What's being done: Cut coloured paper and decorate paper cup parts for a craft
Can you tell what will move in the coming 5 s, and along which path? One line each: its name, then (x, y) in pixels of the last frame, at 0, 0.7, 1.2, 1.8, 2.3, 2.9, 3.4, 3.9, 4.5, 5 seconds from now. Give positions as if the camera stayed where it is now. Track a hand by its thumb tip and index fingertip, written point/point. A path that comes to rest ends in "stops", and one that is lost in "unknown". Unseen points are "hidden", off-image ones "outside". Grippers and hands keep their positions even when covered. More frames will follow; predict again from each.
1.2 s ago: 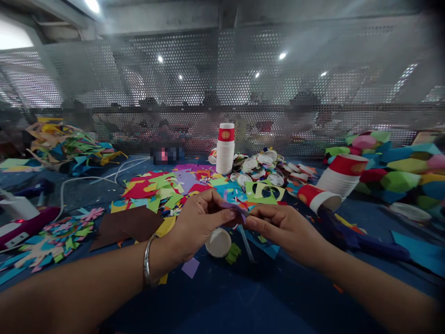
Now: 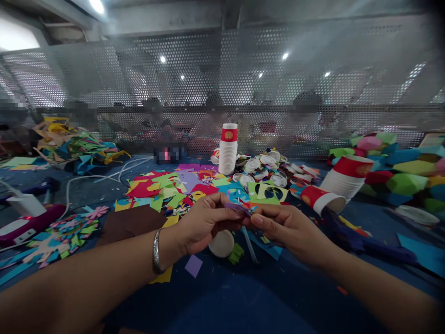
small purple paper strip: (238, 209) (242, 211) (245, 211) (241, 211) (242, 215) (265, 257) (263, 248) (263, 252) stops
translucent white pen: (250, 244) (250, 244) (250, 244) (250, 244) (250, 244) (250, 244) (250, 244) (250, 244) (226, 227) (302, 204)
dark scissors: (250, 212) (249, 208) (250, 206) (257, 211) (265, 212) (264, 225) (263, 225) (275, 213) (276, 210) (277, 207)
left hand: (248, 214)/(233, 212) (246, 211)/(232, 210) (245, 210)/(227, 208) (248, 216)/(235, 214) (240, 213)/(231, 205) (256, 271)/(267, 266) (269, 299)/(283, 283) (275, 294)/(281, 289) (272, 291)/(274, 287) (277, 292)/(277, 280)
right hand: (250, 215)/(253, 233) (252, 214)/(265, 231) (253, 208)/(263, 228) (247, 214)/(255, 222) (250, 216)/(253, 222) (254, 238)/(260, 239) (256, 233)/(262, 238) (269, 211)/(265, 200) (239, 224)/(235, 225) (274, 212)/(265, 205)

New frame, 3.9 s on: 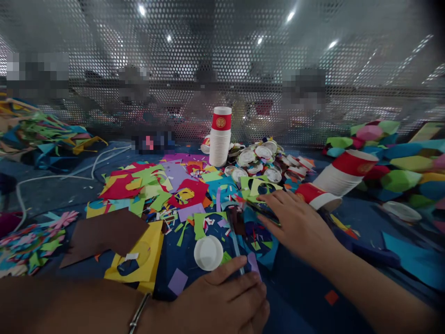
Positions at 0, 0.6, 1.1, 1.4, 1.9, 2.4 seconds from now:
translucent white pen: (236, 244) (214, 245) (309, 233) (325, 254) (302, 276) (301, 271)
left hand: (264, 316)/(270, 306) (261, 309)/(263, 300) (266, 311)/(267, 294) (266, 306)/(263, 290) (260, 302)/(264, 297) (263, 305)/(264, 298)
right hand: (262, 214)/(259, 201) (230, 230)/(225, 230) (269, 223)/(259, 213) (278, 241)/(271, 247) (267, 255)/(254, 249) (270, 254)/(259, 249)

